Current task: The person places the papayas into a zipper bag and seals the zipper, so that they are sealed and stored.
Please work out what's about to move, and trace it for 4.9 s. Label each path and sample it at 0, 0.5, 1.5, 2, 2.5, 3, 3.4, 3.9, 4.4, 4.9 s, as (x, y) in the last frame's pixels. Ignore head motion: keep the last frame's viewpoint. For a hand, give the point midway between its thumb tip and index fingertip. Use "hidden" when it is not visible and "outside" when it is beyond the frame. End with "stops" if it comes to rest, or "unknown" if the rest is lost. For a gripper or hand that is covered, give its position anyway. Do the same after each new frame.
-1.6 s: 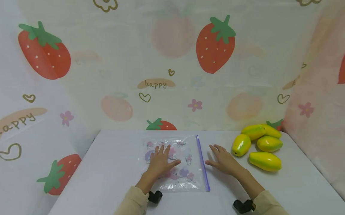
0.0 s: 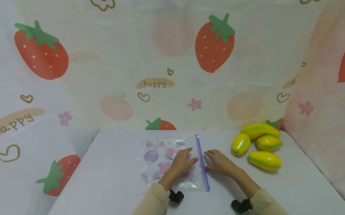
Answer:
left hand: (191, 150) (196, 152) (195, 153) (196, 155) (194, 156) (193, 156) (194, 159) stops
right hand: (200, 157) (199, 158) (198, 160) (197, 161) (197, 160) (197, 160) (198, 160) (209, 154) (229, 151) (243, 150)

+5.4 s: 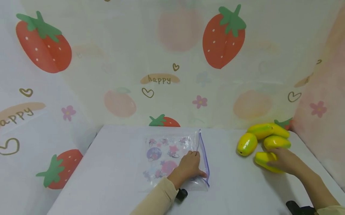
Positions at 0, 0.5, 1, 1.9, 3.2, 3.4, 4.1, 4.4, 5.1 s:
yellow-green papaya: (270, 162) (270, 161) (270, 161) (266, 160) (245, 154) (241, 153) (230, 149) (224, 149) (213, 151)
right hand: (258, 154) (261, 156) (262, 155) (257, 154) (237, 149) (234, 147) (223, 144) (217, 144) (207, 145)

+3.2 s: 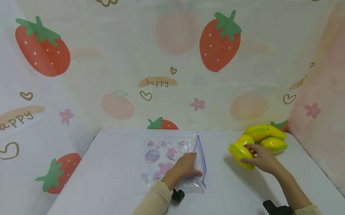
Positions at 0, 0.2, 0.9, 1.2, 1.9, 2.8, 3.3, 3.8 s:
yellow-green papaya: (242, 156) (238, 155) (226, 151) (221, 151) (210, 153) (206, 153) stops
right hand: (235, 150) (232, 149) (220, 146) (215, 146) (205, 147) (202, 147) stops

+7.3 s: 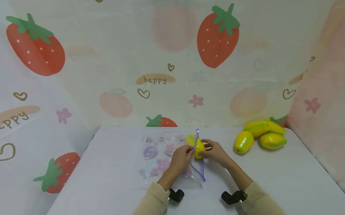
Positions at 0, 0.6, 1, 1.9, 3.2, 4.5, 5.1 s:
yellow-green papaya: (196, 147) (192, 145) (185, 143) stops
right hand: (196, 144) (195, 146) (193, 146) (209, 140) (234, 134) stops

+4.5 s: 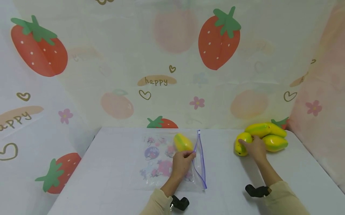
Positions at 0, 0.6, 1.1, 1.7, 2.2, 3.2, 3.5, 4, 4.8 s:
yellow-green papaya: (243, 145) (242, 144) (240, 145) (230, 145) (223, 146) (207, 150) (203, 152) (199, 154) (192, 148)
right hand: (239, 136) (238, 136) (235, 136) (225, 136) (218, 137) (202, 142) (198, 144) (195, 146) (193, 147)

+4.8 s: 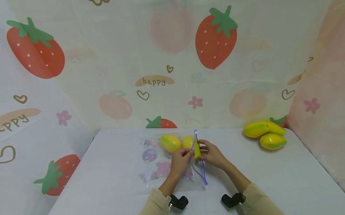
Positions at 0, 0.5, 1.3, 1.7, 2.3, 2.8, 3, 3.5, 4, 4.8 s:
yellow-green papaya: (191, 148) (188, 145) (184, 145) stops
right hand: (192, 147) (192, 147) (195, 145) (200, 143) (209, 138) (226, 132) (232, 132) (248, 136) (258, 139) (261, 138)

